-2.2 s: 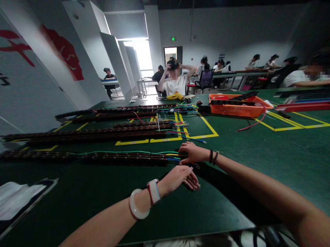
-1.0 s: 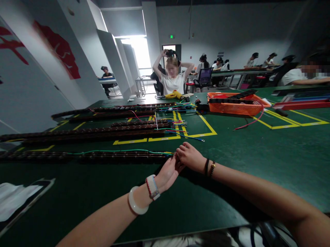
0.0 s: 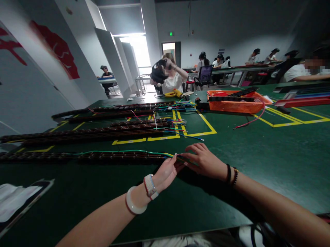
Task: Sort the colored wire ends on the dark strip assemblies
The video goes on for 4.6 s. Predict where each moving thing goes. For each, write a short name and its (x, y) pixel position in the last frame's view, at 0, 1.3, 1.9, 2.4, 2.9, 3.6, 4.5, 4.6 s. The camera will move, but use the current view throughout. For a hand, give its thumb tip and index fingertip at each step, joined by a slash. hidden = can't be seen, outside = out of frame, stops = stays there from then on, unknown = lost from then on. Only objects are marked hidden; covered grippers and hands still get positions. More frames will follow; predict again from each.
right hand: (186, 163)/(181, 156) (194, 148)/(200, 149) (191, 148)/(194, 147) (191, 150)/(193, 149) (192, 172)/(200, 169) (191, 155)/(196, 155) (191, 167)/(197, 164) (191, 162)/(198, 162)

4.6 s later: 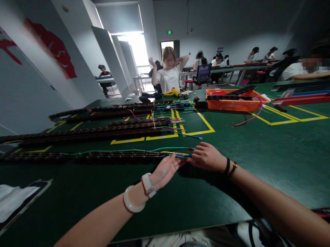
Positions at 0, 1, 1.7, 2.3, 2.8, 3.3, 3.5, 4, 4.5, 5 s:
left hand: (177, 154)/(181, 154) (175, 153)/(181, 157) (176, 153)/(182, 155) (185, 160)/(188, 170) (184, 159)/(188, 170) (185, 159)/(188, 170) (186, 159)/(189, 171) (181, 156)/(187, 160) (174, 153)/(177, 152) (175, 151)/(177, 151)
right hand: (189, 161)/(196, 160) (187, 159)/(194, 160) (186, 168)/(195, 167) (187, 160)/(194, 163) (187, 162)/(196, 165) (179, 153)/(178, 145) (175, 156)/(174, 148) (175, 154)/(178, 155) (175, 154)/(176, 155) (176, 161)/(172, 154)

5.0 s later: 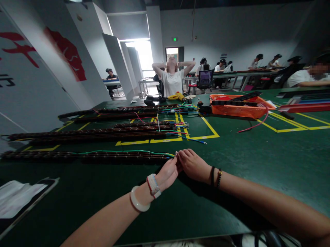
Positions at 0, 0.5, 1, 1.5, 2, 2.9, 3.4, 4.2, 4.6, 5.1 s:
right hand: (181, 165)/(177, 158) (199, 179)/(198, 167) (197, 172)/(200, 172) (196, 157)/(204, 160) (194, 148)/(196, 149) (197, 156)/(202, 157) (196, 171)/(202, 167) (195, 157)/(201, 159) (196, 158)/(203, 160) (193, 167)/(200, 166)

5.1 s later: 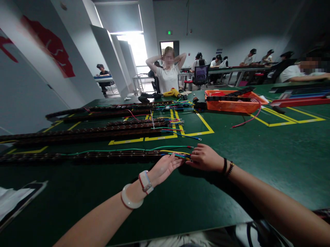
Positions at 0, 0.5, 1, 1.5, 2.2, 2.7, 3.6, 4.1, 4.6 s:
long dark strip assembly with green wire: (94, 156) (94, 156) (94, 157) (94, 157) (94, 156) (93, 157) (90, 148) (83, 145) (83, 145)
left hand: (177, 154)/(181, 154) (177, 156)/(184, 160) (177, 155)/(183, 160) (177, 155)/(184, 160) (184, 160)/(189, 171) (184, 161)/(189, 173) (186, 162)/(189, 173) (158, 151)/(160, 151) (111, 148)/(103, 148)
right hand: (188, 164)/(194, 162) (188, 157)/(194, 160) (188, 159)/(196, 161) (186, 165)/(194, 167) (188, 164)/(194, 168) (200, 136)/(204, 148) (164, 142)/(169, 139) (163, 143)/(166, 136) (155, 142)/(162, 139)

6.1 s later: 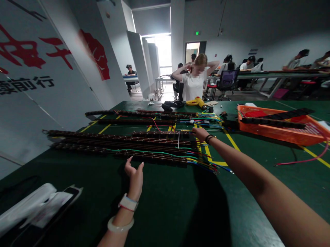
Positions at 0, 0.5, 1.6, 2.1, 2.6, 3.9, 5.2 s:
short dark strip assembly with colored wires: (165, 134) (161, 125) (148, 172) (149, 175) (149, 177) (148, 179) (149, 184)
left hand: (143, 162)/(132, 158) (156, 132)/(171, 135) (148, 182)/(155, 173) (156, 187)/(160, 178) (196, 207)/(203, 204) (203, 186)/(204, 188) (202, 184)/(211, 189)
right hand: (191, 132)/(193, 131) (181, 116)/(184, 114) (189, 181)/(190, 178) (196, 190)/(196, 186) (198, 185)/(198, 186) (203, 193)/(200, 189) (216, 183)/(215, 180)

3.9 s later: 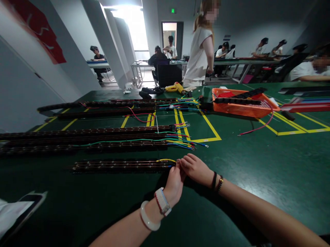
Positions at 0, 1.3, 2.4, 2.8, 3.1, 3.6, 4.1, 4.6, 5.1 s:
left hand: (182, 162)/(182, 164) (180, 160)/(188, 163) (183, 163)/(189, 164) (184, 163)/(191, 166) (183, 163)/(190, 165) (184, 163)/(191, 168) (186, 164)/(193, 171) (186, 165)/(191, 170) (197, 172)/(198, 185)
right hand: (182, 168)/(180, 166) (193, 157)/(192, 155) (195, 172)/(202, 171) (194, 172)/(201, 171) (195, 169)/(200, 171) (194, 162)/(199, 163) (193, 165)/(199, 165) (194, 176)/(198, 175) (194, 170)/(201, 173)

